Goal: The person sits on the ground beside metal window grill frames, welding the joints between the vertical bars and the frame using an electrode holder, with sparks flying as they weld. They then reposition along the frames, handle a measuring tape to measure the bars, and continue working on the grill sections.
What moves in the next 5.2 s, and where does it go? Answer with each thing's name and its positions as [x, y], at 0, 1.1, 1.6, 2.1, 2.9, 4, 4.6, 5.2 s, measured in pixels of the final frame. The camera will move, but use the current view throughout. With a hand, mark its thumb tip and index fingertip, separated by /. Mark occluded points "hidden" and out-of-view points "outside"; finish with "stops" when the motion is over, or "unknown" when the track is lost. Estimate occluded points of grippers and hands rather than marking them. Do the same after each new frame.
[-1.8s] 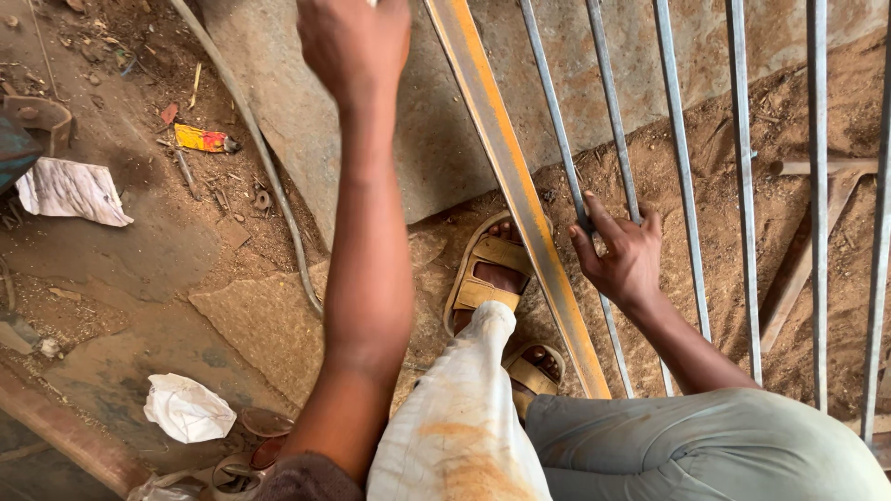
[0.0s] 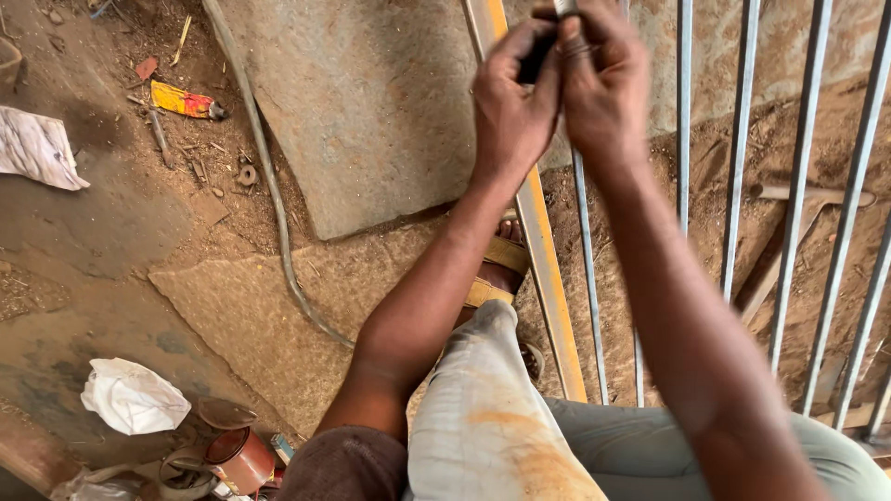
tape measure with white blade: [548, 45] hidden hidden hidden [595, 433] [642, 482] [576, 429] [570, 419]
left hand: [569, 45]/[565, 23] [578, 73]/[571, 81] [579, 75]/[573, 83] [578, 69]/[566, 76] [562, 96]/[549, 68] outside [702, 400]/[716, 393] [672, 366]/[691, 356]

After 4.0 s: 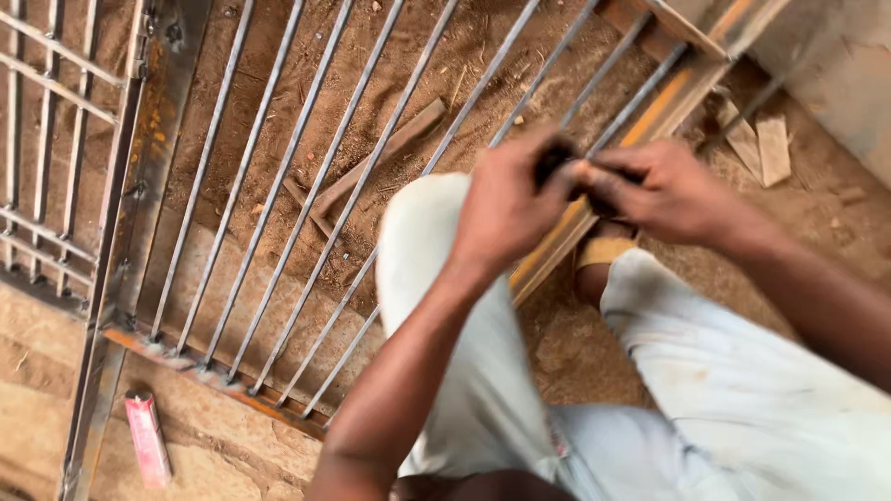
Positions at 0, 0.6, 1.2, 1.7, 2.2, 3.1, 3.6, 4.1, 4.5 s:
tape measure with white blade: [582, 181] [642, 111] [648, 92] [661, 89] [678, 89] [682, 91] [677, 98] [672, 107] [685, 94]
left hand: [575, 166]/[569, 152] [496, 11]/outside [494, 55]/[471, 47] [505, 71]/[487, 71] [498, 62]/[486, 74] [486, 61]/[469, 62] stops
right hand: [586, 178]/[579, 191] [641, 115]/[652, 108] [629, 73]/[639, 62] [634, 69]/[651, 54] [636, 69]/[647, 56] [641, 70]/[648, 62] [637, 69]/[638, 66] [629, 82]/[630, 87] [637, 76]/[642, 77]

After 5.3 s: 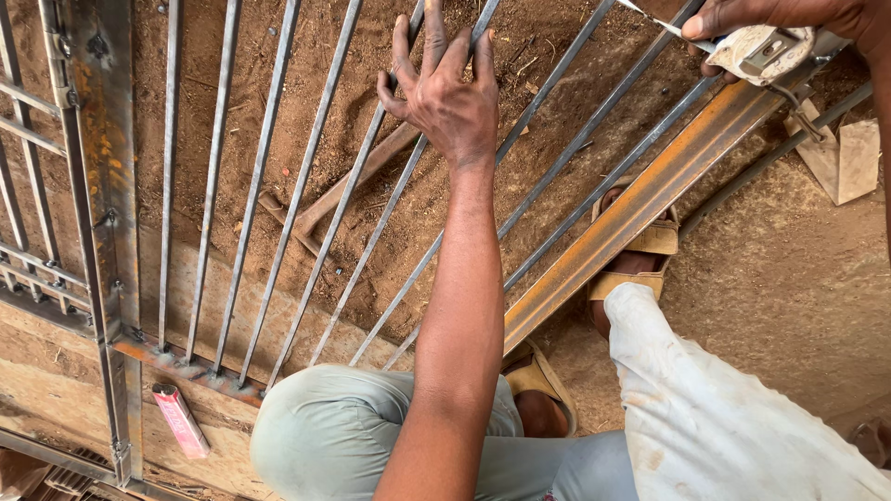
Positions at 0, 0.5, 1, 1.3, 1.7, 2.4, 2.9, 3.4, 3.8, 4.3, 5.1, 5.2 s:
tape measure with white blade: [762, 53] [757, 55] [737, 83] [743, 106] [756, 129] [749, 132] [738, 123] [733, 114] [721, 102] [755, 121] stops
left hand: [488, 34]/[469, 31] [487, 38]/[469, 39] [487, 47]/[471, 48] [487, 65]/[473, 68] [493, 76]/[478, 79] [486, 77]/[474, 84] [487, 76]/[476, 79] [483, 74]/[472, 78] [491, 68]/[463, 60] [527, 110]/[497, 101] [543, 101]/[526, 100] [542, 101]/[527, 100]
right hand: [681, 47]/[691, 37] [683, 39]/[692, 38] [675, 56]/[701, 48] [694, 75]/[708, 74] [705, 92]/[711, 102] [696, 98]/[705, 107] [689, 89]/[699, 93] [688, 80]/[698, 85] [680, 73]/[697, 69] [725, 91]/[732, 89] [707, 87]/[719, 87] [703, 86]/[717, 88]

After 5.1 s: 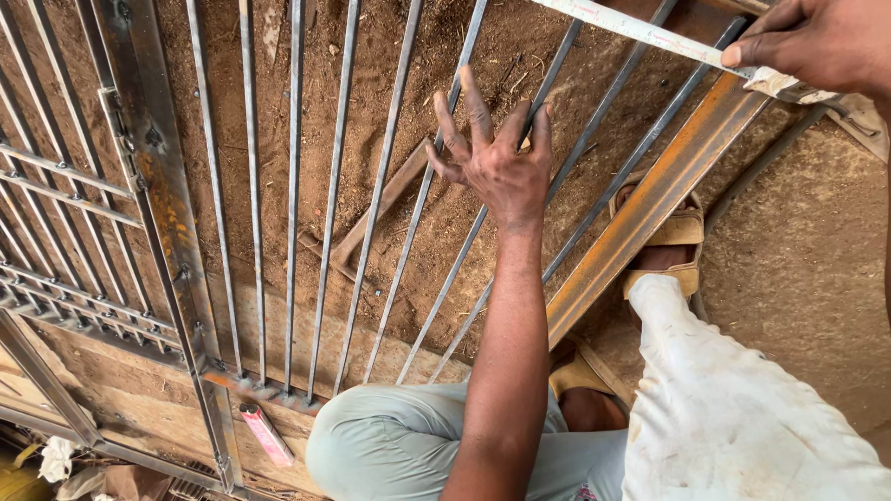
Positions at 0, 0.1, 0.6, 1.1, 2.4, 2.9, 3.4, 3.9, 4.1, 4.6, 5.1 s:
tape measure with white blade: [777, 84] [775, 84] [783, 83] [784, 85] [786, 85] [785, 87] [783, 84] [774, 81] [768, 80] [772, 83] [827, 124]
left hand: [544, 108]/[527, 109] [543, 108]/[528, 109] [523, 102]/[512, 104] [518, 99]/[507, 104] [521, 100]/[509, 104] [523, 103]/[511, 106] [523, 100]/[508, 103] [561, 139]/[533, 133] [563, 149]/[538, 142] [587, 161]/[559, 149] [585, 149]/[562, 142]
right hand: [721, 59]/[736, 56] [717, 59]/[734, 57] [727, 61]/[741, 58] [724, 64]/[743, 63] [723, 63]/[742, 63] [729, 65]/[746, 67] [719, 66]/[740, 65] [706, 57]/[727, 53] [699, 58]/[724, 58] [723, 59]/[738, 52] [789, 97]/[797, 96]

